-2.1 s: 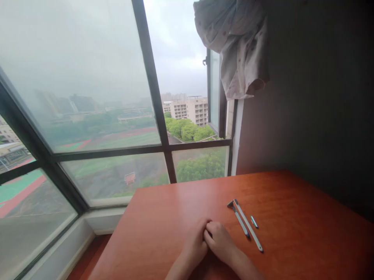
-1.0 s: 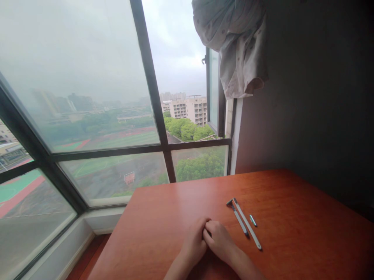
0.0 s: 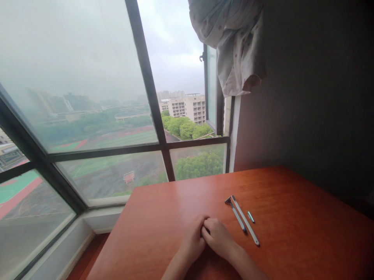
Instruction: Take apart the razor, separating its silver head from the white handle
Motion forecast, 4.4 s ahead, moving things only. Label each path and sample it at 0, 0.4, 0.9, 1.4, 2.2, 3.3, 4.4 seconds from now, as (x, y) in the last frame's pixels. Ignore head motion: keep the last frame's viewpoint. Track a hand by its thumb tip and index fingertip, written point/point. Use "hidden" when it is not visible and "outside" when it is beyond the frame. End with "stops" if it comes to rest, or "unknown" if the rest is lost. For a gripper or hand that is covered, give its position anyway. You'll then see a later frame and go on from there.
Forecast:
silver razor handle: (237, 216) (237, 216) (223, 218) (205, 220) (204, 221) (199, 220) (195, 217)
white toothbrush: (245, 221) (245, 221) (228, 223) (210, 226) stops
blue-striped razor cartridge: (251, 217) (241, 216) (230, 215) (224, 217) (212, 218) stops
blue-striped razor cartridge: (227, 200) (227, 200) (214, 202) (200, 204) (199, 205) (196, 203) (193, 203)
left hand: (203, 237)/(212, 221) (206, 226)/(209, 219) (206, 225)/(210, 219) (207, 226)/(210, 216) (206, 225)/(209, 215) (202, 224)/(204, 217) (195, 220)/(197, 213)
right hand: (204, 228)/(202, 233) (242, 206)/(240, 205) (231, 214)/(223, 212) (212, 222)/(206, 216) (215, 224)/(209, 217) (212, 224)/(208, 216) (216, 215)/(213, 215)

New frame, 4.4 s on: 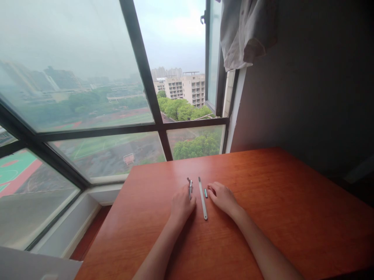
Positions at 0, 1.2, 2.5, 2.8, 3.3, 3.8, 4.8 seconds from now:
blue-striped razor cartridge: (189, 180) (201, 181) (203, 188) (203, 187) (204, 187) (205, 188) hidden
left hand: (190, 195)/(192, 189) (193, 184)/(198, 192) (197, 186)/(193, 201) (197, 186)/(194, 201) (198, 186)/(194, 201) (197, 186)/(194, 202) (192, 184)/(192, 199)
right hand: (210, 190)/(207, 190) (207, 189)/(204, 182) stops

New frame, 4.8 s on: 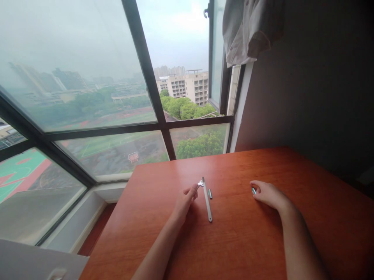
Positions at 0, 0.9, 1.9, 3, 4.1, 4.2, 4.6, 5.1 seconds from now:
white toothbrush: (207, 200) (205, 197) (214, 182) stops
left hand: (196, 184)/(196, 200) (195, 184)/(195, 199) (193, 183)/(198, 189) (195, 186)/(198, 187) (194, 185)/(198, 190) (195, 185)/(198, 190) (196, 186)/(199, 187) (195, 187)/(198, 186)

